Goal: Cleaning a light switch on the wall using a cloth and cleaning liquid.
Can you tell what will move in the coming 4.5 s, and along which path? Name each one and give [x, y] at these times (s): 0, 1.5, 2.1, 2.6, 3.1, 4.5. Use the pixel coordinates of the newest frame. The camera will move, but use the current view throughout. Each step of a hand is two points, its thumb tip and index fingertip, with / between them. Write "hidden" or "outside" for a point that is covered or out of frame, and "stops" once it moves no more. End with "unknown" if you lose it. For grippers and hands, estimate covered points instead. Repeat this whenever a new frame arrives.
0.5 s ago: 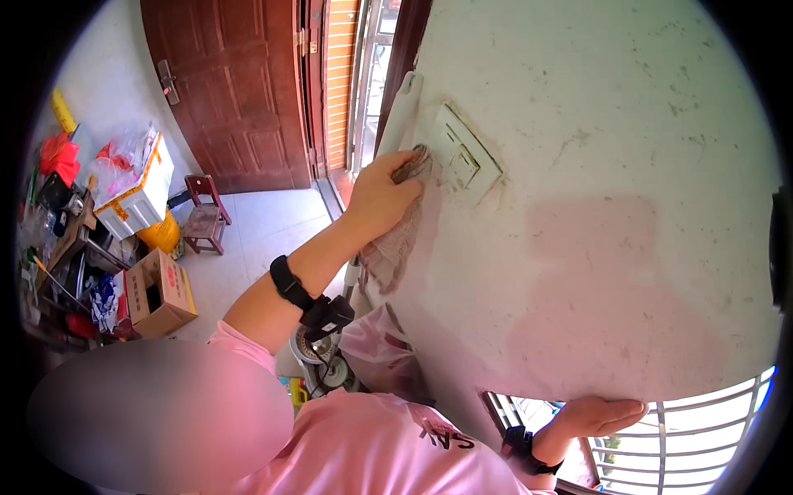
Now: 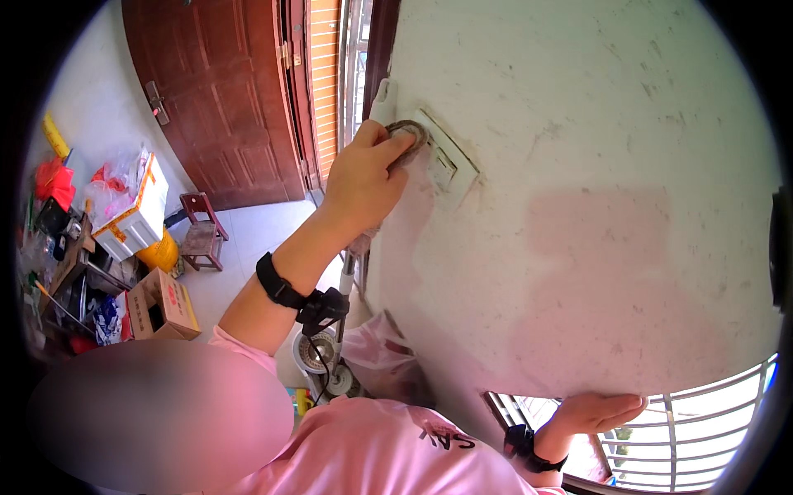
gray-brown cleaning cloth: [382, 192] [269, 218] [387, 249] [382, 237] [394, 314] [395, 266]
left hand: [394, 166]/[410, 137] [262, 138]/[270, 104] [402, 196]/[407, 158] [397, 176]/[399, 141] [422, 242]/[436, 212] [439, 206]/[452, 171]
right hand: [638, 402]/[636, 381] [621, 362]/[607, 380] [630, 388]/[616, 396] [630, 386]/[617, 389] [631, 396]/[628, 382] [638, 386]/[628, 379]

